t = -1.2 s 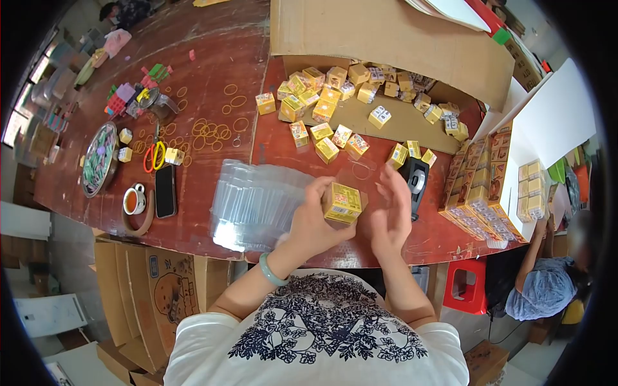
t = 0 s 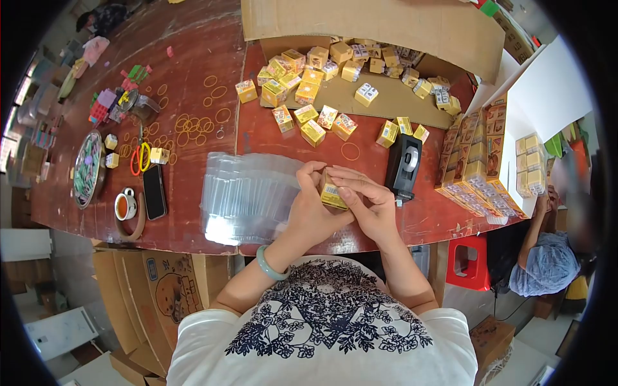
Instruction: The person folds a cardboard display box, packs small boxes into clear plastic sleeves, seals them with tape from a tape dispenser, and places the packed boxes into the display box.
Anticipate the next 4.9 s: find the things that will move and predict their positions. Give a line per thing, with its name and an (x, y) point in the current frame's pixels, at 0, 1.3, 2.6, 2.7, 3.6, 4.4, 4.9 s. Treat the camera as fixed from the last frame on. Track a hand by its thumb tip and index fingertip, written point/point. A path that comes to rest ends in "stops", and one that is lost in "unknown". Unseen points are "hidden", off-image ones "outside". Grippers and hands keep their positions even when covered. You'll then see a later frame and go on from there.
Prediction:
clear plastic sleeve with yellow box inside: (334, 192) (387, 216) (351, 209) (342, 209) (313, 189) (295, 193) (290, 193)
left hand: (353, 208)/(325, 168) (385, 230)/(392, 210) (356, 218)/(363, 185) (354, 218)/(352, 186) (323, 196)/(306, 162) (308, 202)/(290, 169) (303, 201)/(284, 169)
right hand: (340, 192)/(335, 183) (420, 218)/(422, 207) (382, 192)/(378, 192) (367, 192)/(363, 200) (355, 85)/(357, 66) (351, 192)/(349, 177) (343, 188)/(346, 180)

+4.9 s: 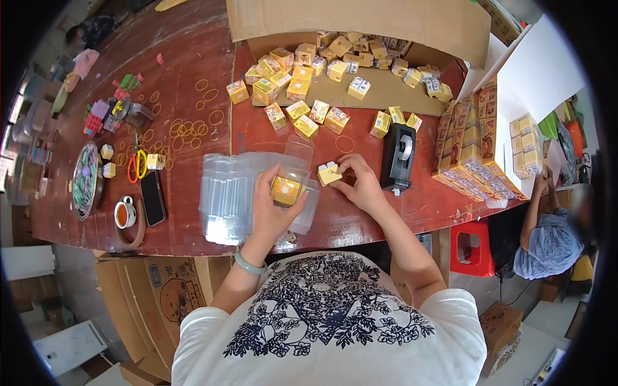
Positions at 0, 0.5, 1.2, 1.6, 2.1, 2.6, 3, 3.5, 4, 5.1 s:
clear plastic sleeve with yellow box inside: (287, 188) (295, 188) (307, 188) (320, 191) (323, 193) (328, 193) (347, 196) (368, 201) (386, 205) (541, 180)
small yellow and white box: (329, 174) (334, 168) (311, 173) (321, 185) (324, 189) (328, 190) (347, 195) (368, 201) (387, 207) hidden
right hand: (339, 181)/(342, 172) (335, 180)/(341, 175) (318, 183)/(322, 159) (331, 185)/(330, 161) (328, 195)/(321, 179) (333, 198)/(328, 189) (414, 180)/(412, 179) (397, 196)/(395, 197) (414, 198)/(417, 170) (539, 184)/(556, 178)

